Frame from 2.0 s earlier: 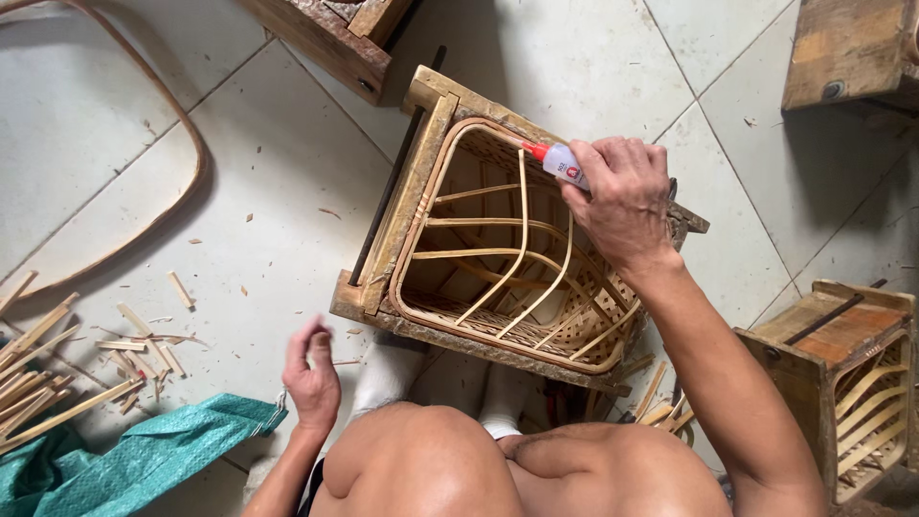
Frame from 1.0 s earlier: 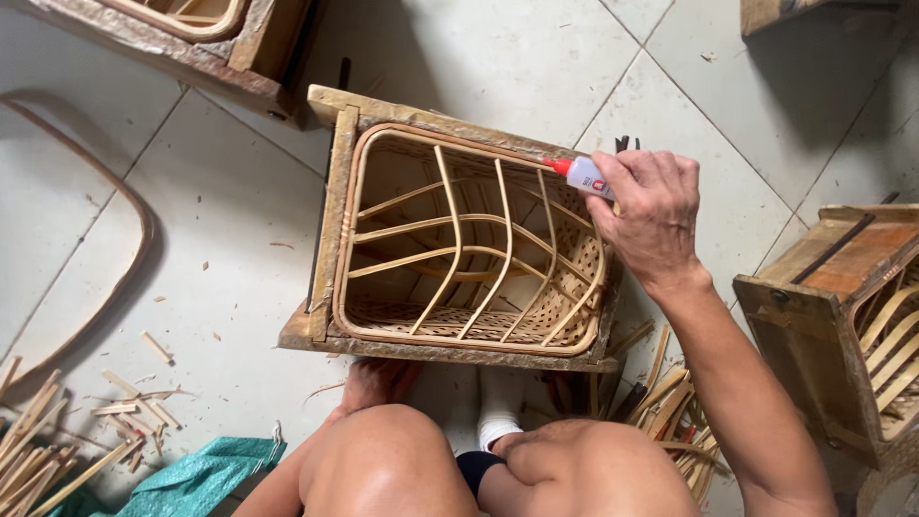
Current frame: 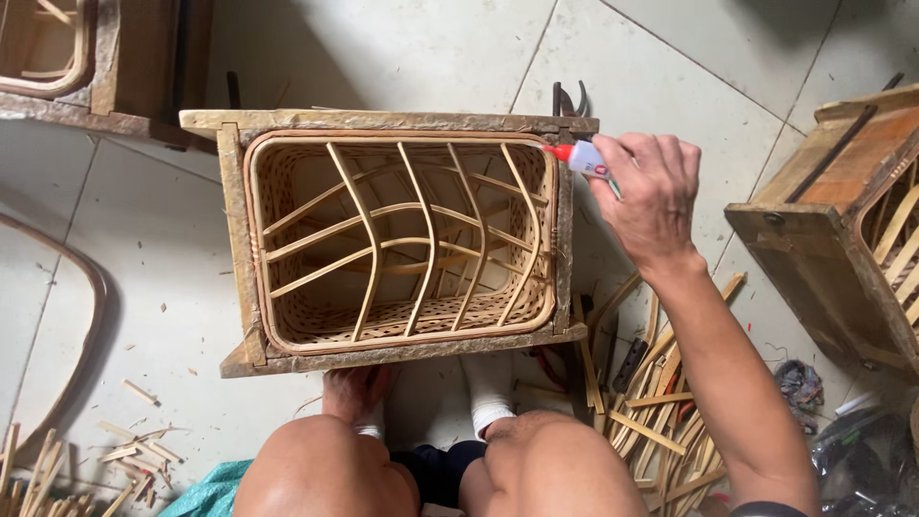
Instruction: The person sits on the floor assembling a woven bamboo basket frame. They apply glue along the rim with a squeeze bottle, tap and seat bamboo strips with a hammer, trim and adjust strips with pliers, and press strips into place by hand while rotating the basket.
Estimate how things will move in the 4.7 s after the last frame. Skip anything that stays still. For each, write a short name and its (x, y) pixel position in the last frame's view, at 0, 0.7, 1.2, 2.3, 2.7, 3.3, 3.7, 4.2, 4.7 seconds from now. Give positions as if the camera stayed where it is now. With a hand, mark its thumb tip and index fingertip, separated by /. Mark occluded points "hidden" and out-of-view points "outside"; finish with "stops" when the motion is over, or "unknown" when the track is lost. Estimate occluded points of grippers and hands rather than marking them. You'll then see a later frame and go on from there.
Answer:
small white glue bottle with red nozzle: (584, 158) (540, 145) (582, 274) (595, 320) (664, 271) (630, 249) stops
wooden mold with woven basket and thin bamboo ribs: (402, 241) (402, 241) (402, 241) (402, 241) (402, 241) (402, 241) (398, 232) (408, 243) (424, 241)
large wooden mold with basket and bamboo ribs: (86, 65) (86, 65) (86, 65) (86, 65) (86, 65) (86, 65) (86, 65) (2, 5) outside
left hand: (379, 378)/(383, 363) (372, 385)/(375, 372) (368, 386)/(371, 372) (357, 400)/(358, 385) (327, 414)/(325, 399) (124, 391)/(97, 383) outside outside unknown
right hand: (593, 170)/(599, 140) (553, 158)/(554, 127) (580, 279)/(572, 268) (595, 326)/(586, 313) (644, 266)/(661, 261) (639, 265)/(671, 255) (612, 269)/(603, 253) (602, 277)/(592, 268) (597, 269)/(595, 264)

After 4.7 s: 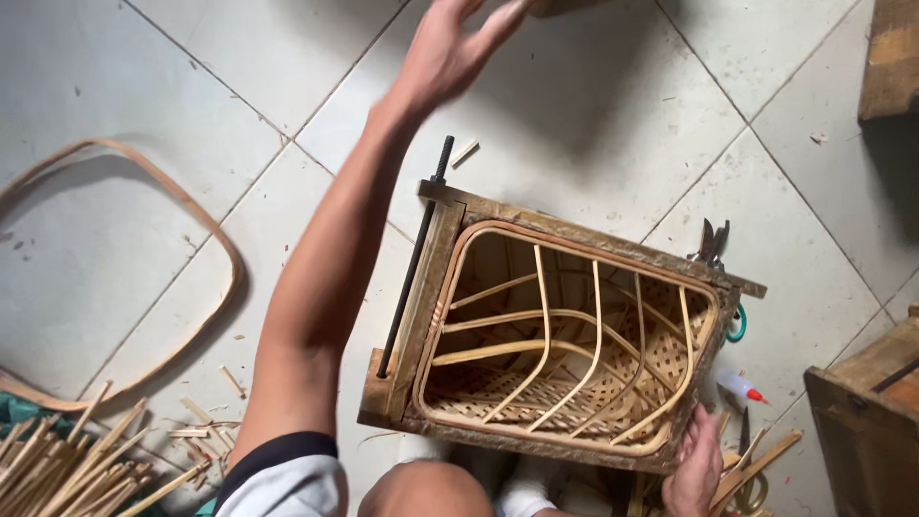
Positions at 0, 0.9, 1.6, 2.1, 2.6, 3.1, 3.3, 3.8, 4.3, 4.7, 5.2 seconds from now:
small white glue bottle with red nozzle: (735, 383) (735, 383) (735, 383) (735, 383) (735, 383) (735, 383) (735, 383) (735, 383) (727, 408) (779, 509) (782, 502)
wooden mold with woven basket and thin bamboo ribs: (563, 342) (340, 102) (375, 144) stops
large wooden mold with basket and bamboo ribs: (318, 21) outside stops
pruning shears with yellow and black handles: (711, 244) (711, 244) (711, 244) (711, 244) (676, 287) (644, 422) outside outside stops
scissors with green handles: (735, 323) (735, 323) (735, 323) (735, 323) (696, 350) (678, 350) stops
right hand: (713, 420)/(696, 402) (501, 243)/(505, 206) (571, 463)/(565, 435) (667, 347)/(739, 337) (652, 297)/(710, 292) (617, 438)/(658, 422) (637, 513)/(677, 515) (678, 488)/(725, 499) (710, 392)/(729, 388) (769, 486)/(775, 488) (767, 492)/(778, 502)

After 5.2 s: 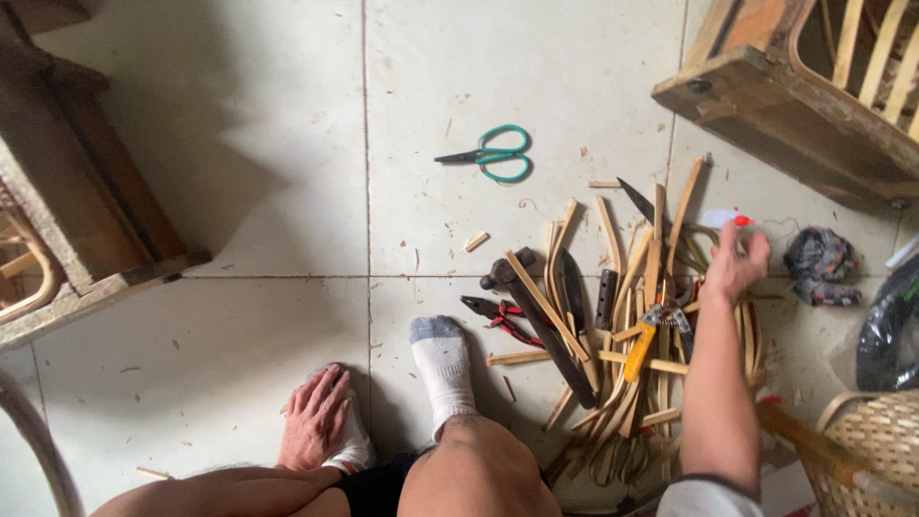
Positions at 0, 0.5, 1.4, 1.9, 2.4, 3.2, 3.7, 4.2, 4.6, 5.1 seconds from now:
reddish wooden mold with woven basket and wide bamboo ribs: (818, 86) (818, 86) (808, 26) (632, 11) (374, 133) (334, 149) (309, 228) (311, 231) (334, 218) (341, 187)
scissors with green handles: (490, 155) (490, 148) (516, 212) stops
dark ball-peen hammer: (543, 323) (543, 323) (543, 323) (543, 323) (543, 323) (543, 323) (543, 323) (539, 295) (563, 316) (360, 352)
left hand: (345, 404)/(343, 375) (345, 404)/(343, 374) (345, 403)/(346, 374) (352, 391)/(351, 362) (293, 324)/(262, 295) (340, 311)/(315, 275) (325, 367)/(322, 329) (320, 361)/(316, 332) (273, 315)/(245, 268) (278, 302)/(253, 263)
right hand: (722, 218)/(746, 219) (458, 174)/(462, 133) (719, 31)/(782, 18) (525, 100)/(549, 98) (393, 274)/(402, 249) (451, 192)/(496, 155) (560, 319)/(573, 302) (545, 316)/(557, 297) (568, 339)/(565, 334) (413, 352)/(394, 323)

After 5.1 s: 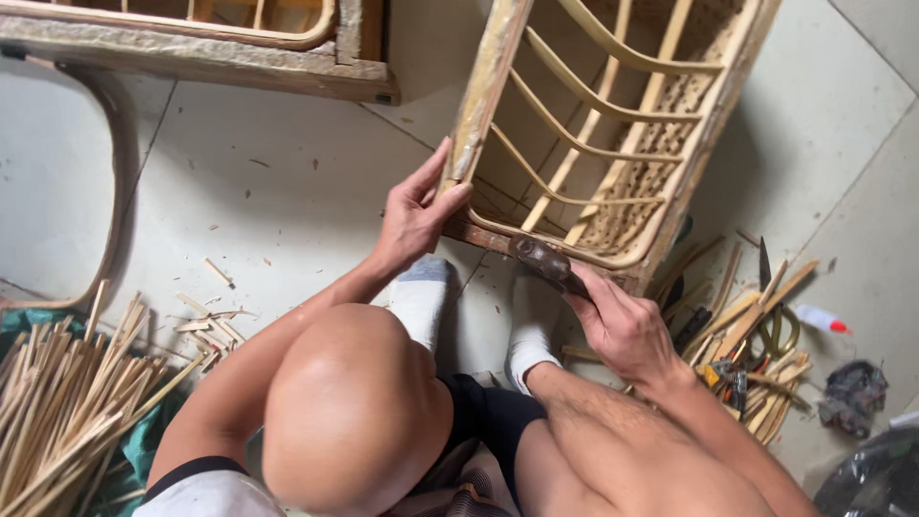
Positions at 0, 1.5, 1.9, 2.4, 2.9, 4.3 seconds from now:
reddish wooden mold with woven basket and wide bamboo ribs: (603, 122) (600, 86) (600, 86) (615, 103) (608, 112) (591, 94)
dark ball-peen hammer: (563, 276) (616, 298) (617, 330) (505, 262) (597, 262) (830, 101)
left hand: (461, 189)/(447, 141) (385, 222)/(390, 214) (407, 224)/(401, 204) (427, 185)/(442, 169) (444, 215)/(429, 168) (469, 142)/(453, 96)
right hand: (574, 299)/(578, 266) (615, 297)/(626, 268) (610, 386)/(616, 359) (541, 283)/(533, 245) (600, 313)/(596, 282) (744, 149)/(728, 152)

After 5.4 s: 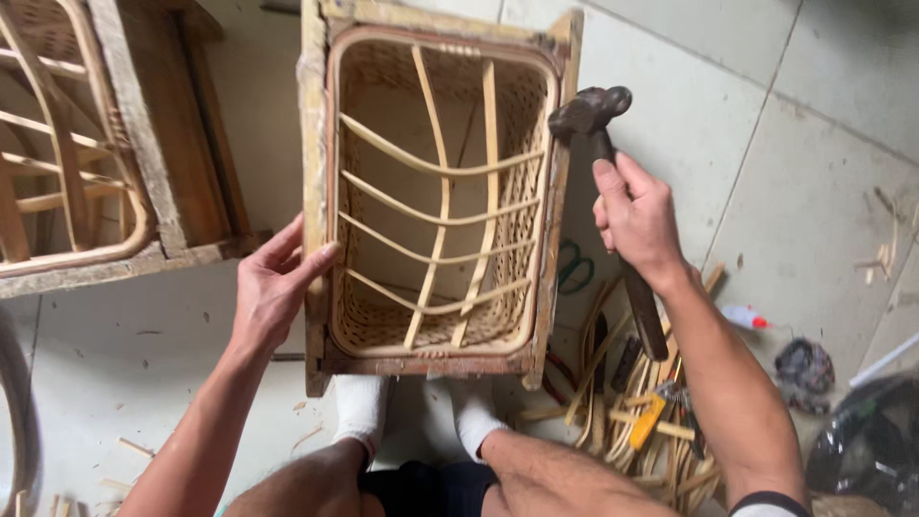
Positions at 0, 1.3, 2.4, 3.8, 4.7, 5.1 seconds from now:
reddish wooden mold with woven basket and wide bamboo ribs: (438, 194) (428, 223) stops
dark ball-peen hammer: (603, 151) (330, 117) (605, 314) (638, 310) stops
pliers with red and black handles: hidden hidden (533, 361) (533, 361) (539, 359) (638, 305)
left hand: (331, 251)/(309, 209) (257, 313)/(271, 299) (267, 362)/(290, 357) (217, 372)/(230, 365) (243, 344)/(259, 336) (301, 187)/(303, 166)
right hand: (601, 173)/(598, 193) (347, 125)/(345, 97) (590, 311)/(606, 298) (649, 396)/(660, 384) (534, 376)/(558, 353) (624, 342)/(616, 325)

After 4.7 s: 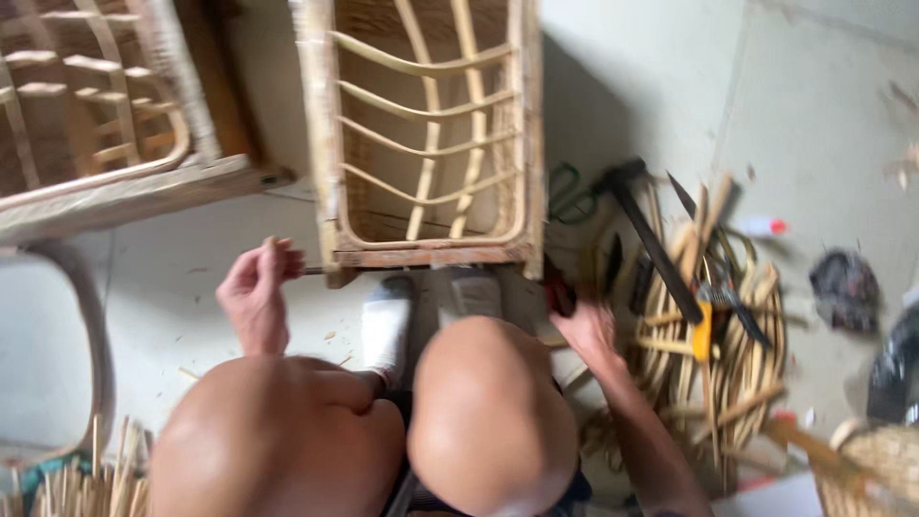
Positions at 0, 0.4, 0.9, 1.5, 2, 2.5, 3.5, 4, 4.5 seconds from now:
reddish wooden mold with woven basket and wide bamboo ribs: (424, 129) (424, 129) (434, 103) (430, 90) (434, 93) (432, 97) (439, 101) (442, 101) (450, 110)
pliers with red and black handles: (557, 292) (637, 197) outside (402, 12) (405, 11) (402, 55) outside outside outside
left hand: (270, 244)/(284, 242) (310, 102)/(313, 93) (360, 55)/(347, 42) (363, 57)/(341, 39) (362, 61)/(344, 43) (363, 83)/(342, 53) (373, 5)/outside (369, 0)/outside (377, 6)/outside
right hand: (554, 310)/(577, 287) (630, 239)/(623, 229) (461, 28)/(469, 31) (445, 33)/(444, 39) (453, 34)/(463, 40) (443, 88)/(439, 93) (466, 43)/(444, 53) (398, 3)/(395, 30) (404, 5)/(404, 31)

